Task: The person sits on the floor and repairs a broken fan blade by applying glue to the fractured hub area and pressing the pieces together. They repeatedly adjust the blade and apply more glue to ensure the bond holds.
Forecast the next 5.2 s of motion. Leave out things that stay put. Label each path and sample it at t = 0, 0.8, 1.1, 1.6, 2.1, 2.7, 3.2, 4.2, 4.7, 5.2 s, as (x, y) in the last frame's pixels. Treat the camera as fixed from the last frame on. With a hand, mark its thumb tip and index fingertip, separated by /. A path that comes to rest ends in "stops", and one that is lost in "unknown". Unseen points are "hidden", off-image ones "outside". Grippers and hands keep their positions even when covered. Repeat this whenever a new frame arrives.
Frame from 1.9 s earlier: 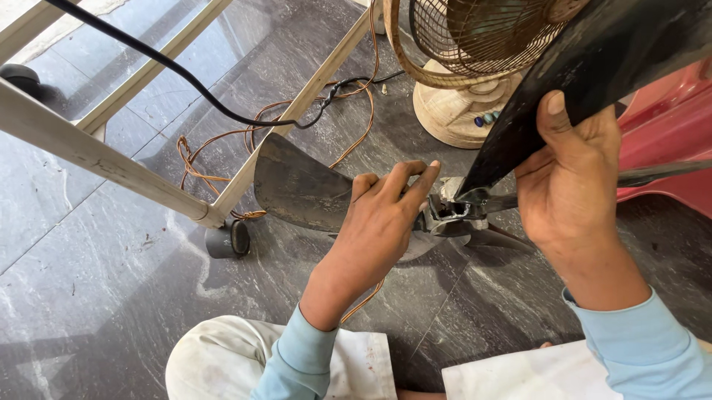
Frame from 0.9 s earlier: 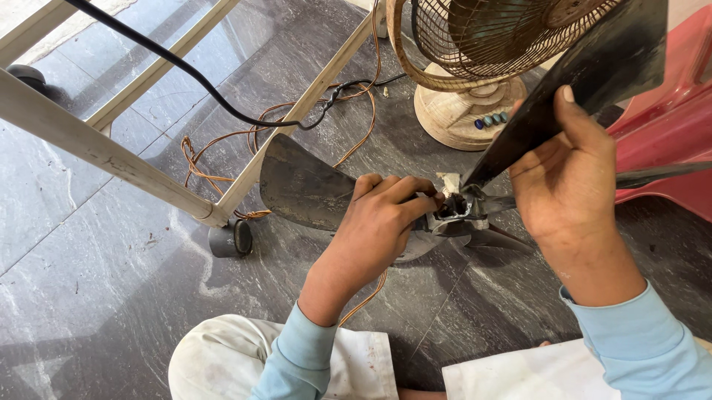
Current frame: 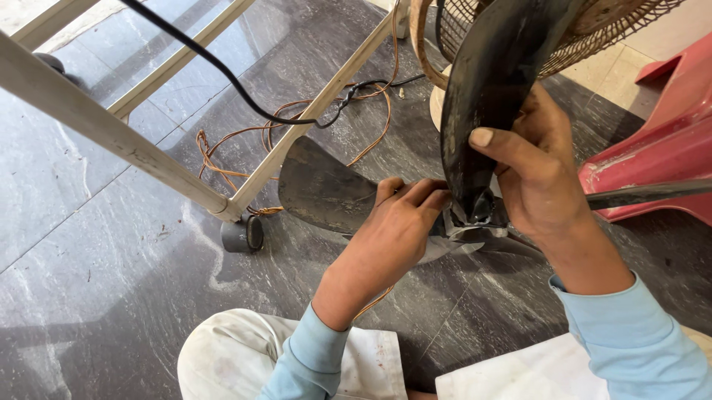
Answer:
black fan propeller with hub: (465, 217) (472, 219) (472, 219) (475, 222) (478, 229) (480, 230) (481, 234) (479, 232) (473, 228) (472, 226)
broken-off black fan blade: (503, 69) (536, 100) (548, 107) (547, 121) (559, 130) (557, 135) (556, 139) (546, 138) (538, 136) (492, 135)
left hand: (418, 218)/(451, 191) (464, 228)/(461, 212) (468, 229)/(462, 207) (466, 230)/(469, 206) (474, 240)/(474, 211) (469, 240)/(469, 215) (487, 246)/(472, 217) (480, 225)/(470, 212) (472, 222)/(470, 197) (464, 232)/(457, 193)
right hand: (480, 136)/(485, 85) (506, 157)/(538, 102) (509, 157)/(542, 105) (545, 156)/(537, 129) (557, 146)/(539, 140) (553, 155)/(532, 143) (550, 159)/(530, 145) (538, 163)/(516, 144) (570, 144)/(553, 124) (531, 198)/(544, 161)

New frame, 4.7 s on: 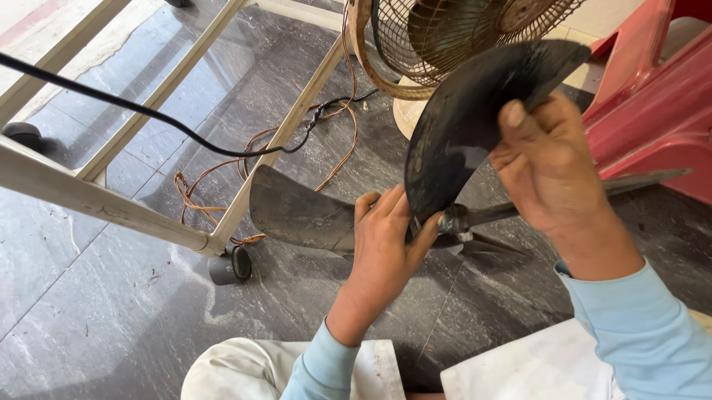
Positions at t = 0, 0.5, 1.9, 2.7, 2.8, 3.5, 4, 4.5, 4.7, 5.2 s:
black fan propeller with hub: (441, 222) (441, 220) (424, 233) (398, 250) (403, 243) (391, 223) (395, 186) (451, 166) (444, 159) (430, 152)
broken-off black fan blade: (478, 106) (439, 117) (441, 142) (426, 164) (436, 139) (483, 145) (513, 112) (580, 72) (561, 65) (530, 51)
left hand: (438, 216)/(430, 189) (435, 228)/(416, 187) (414, 243)/(416, 204) (404, 242)/(407, 231) (406, 246)/(398, 216) (383, 257)/(391, 223) (383, 212)/(379, 186) (392, 197)/(390, 178) (426, 184)/(419, 167) (432, 173)/(406, 162)
right hand: (514, 106)/(492, 89) (492, 176)/(496, 133) (539, 252)/(462, 208) (399, 227)/(409, 243) (406, 212)/(405, 222) (432, 176)/(435, 163) (442, 144)/(437, 129) (484, 125)/(483, 132) (475, 117)/(475, 130) (443, 115)/(452, 111)

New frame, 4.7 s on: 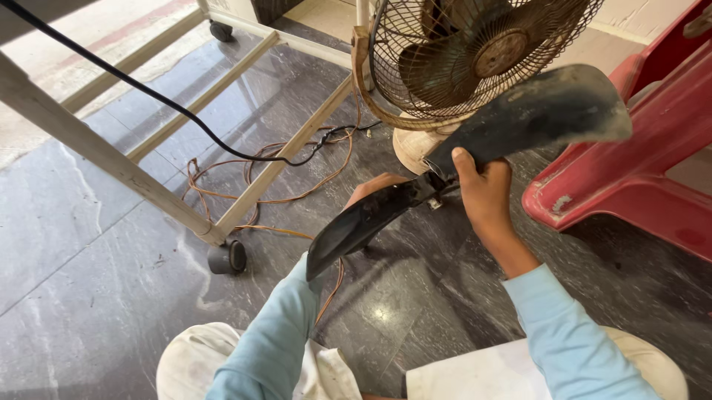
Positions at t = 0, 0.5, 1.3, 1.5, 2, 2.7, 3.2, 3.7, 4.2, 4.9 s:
black fan propeller with hub: (428, 186) (417, 179) (408, 161) (406, 162) (409, 173) (409, 179) (408, 181) stops
broken-off black fan blade: (534, 114) (509, 100) (501, 93) (466, 59) (418, 66) (438, 85) (435, 81) (436, 80) (440, 85) (444, 85)
left hand: (409, 206)/(407, 192) (417, 198)/(397, 187) (407, 160)/(394, 159) (403, 153)/(394, 151) (403, 166)/(397, 166) (417, 171)/(397, 168) (412, 170)/(400, 168) (413, 172)/(400, 170) stops
right hand: (458, 151)/(458, 164) (429, 147)/(440, 145) (425, 142)/(463, 110) (424, 130)/(455, 99) (433, 138)/(439, 102) (427, 153)/(426, 126) (411, 157)/(426, 119) (420, 168)/(427, 122) (429, 172)/(437, 134) (434, 176)/(434, 133)

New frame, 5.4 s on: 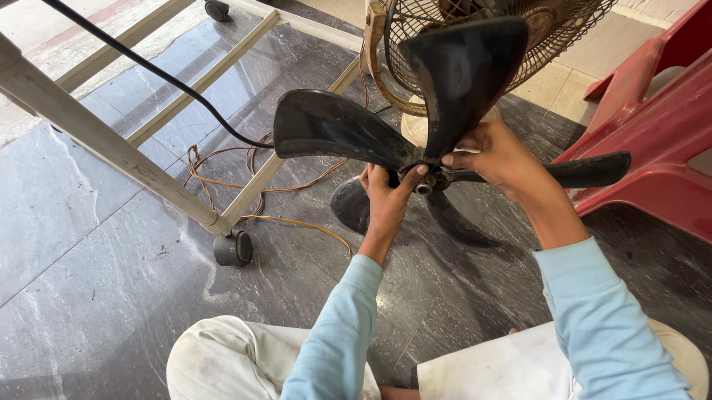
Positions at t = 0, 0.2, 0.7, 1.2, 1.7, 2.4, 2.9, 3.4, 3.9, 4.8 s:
left hand: (428, 167)/(413, 161) (428, 168)/(412, 161) (428, 168)/(413, 163) (430, 169)/(414, 163) (433, 171)/(416, 164) (432, 174)/(419, 162) (442, 174)/(422, 164) (421, 158)/(418, 161) (442, 167)/(420, 162) (449, 172)/(413, 166)
right hand: (444, 164)/(440, 141) (445, 162)/(449, 124) (445, 166)/(448, 149) (445, 167)/(452, 151) (444, 169)/(452, 152) (448, 166)/(461, 135) (447, 168)/(453, 152) (448, 167)/(455, 147) (447, 165)/(458, 131) (450, 170)/(456, 141)

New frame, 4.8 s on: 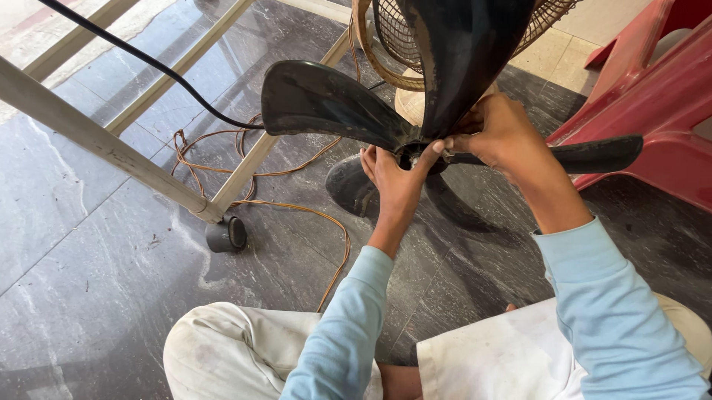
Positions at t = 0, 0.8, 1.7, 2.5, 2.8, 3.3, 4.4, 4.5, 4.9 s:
black fan propeller with hub: (418, 157) (418, 155) (407, 169) (359, 168) (354, 172) (364, 154) (402, 199) stops
broken-off black fan blade: (464, 47) (461, 46) (437, 47) (460, 107) (490, 99) (562, 118) (439, 147) (439, 154) (420, 162)
left hand: (444, 146)/(407, 142) (443, 144)/(402, 138) (392, 148)/(387, 155) (335, 147)/(340, 153) (324, 150)/(328, 161) (338, 130)/(331, 126) (433, 161)/(437, 102) (440, 159)/(433, 104) (417, 147)/(412, 110)
right hand: (446, 145)/(452, 114) (453, 165)/(448, 142) (441, 162)/(442, 158) (493, 109)/(487, 111) (594, 81)/(583, 93) (632, 73)/(624, 78) (443, 123)/(446, 119) (442, 122)/(447, 120) (424, 137)/(422, 138)

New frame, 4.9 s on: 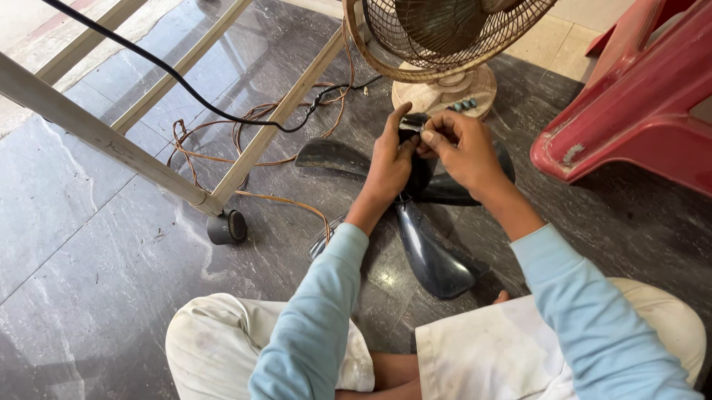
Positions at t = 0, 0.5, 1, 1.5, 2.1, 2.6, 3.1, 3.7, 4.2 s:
broken-off black fan blade: (417, 153) (422, 163) (405, 168) (424, 180) (412, 157) (408, 162) (401, 157) (410, 162) (422, 179)
left hand: (414, 139)/(408, 102) (413, 146)/(406, 117) (399, 141)/(387, 111) (415, 156)/(406, 126) (405, 162)/(407, 120) (395, 143)/(398, 132) (381, 146)/(388, 137) (400, 131)/(404, 123) (410, 147)/(421, 136)
right hand: (420, 128)/(418, 129) (419, 137)/(418, 136) (447, 152)/(430, 142) (428, 145)/(426, 140) (433, 140)/(423, 147) (420, 154)/(416, 162) (407, 162)/(403, 168) (415, 161)/(421, 143) (432, 141)/(426, 144)

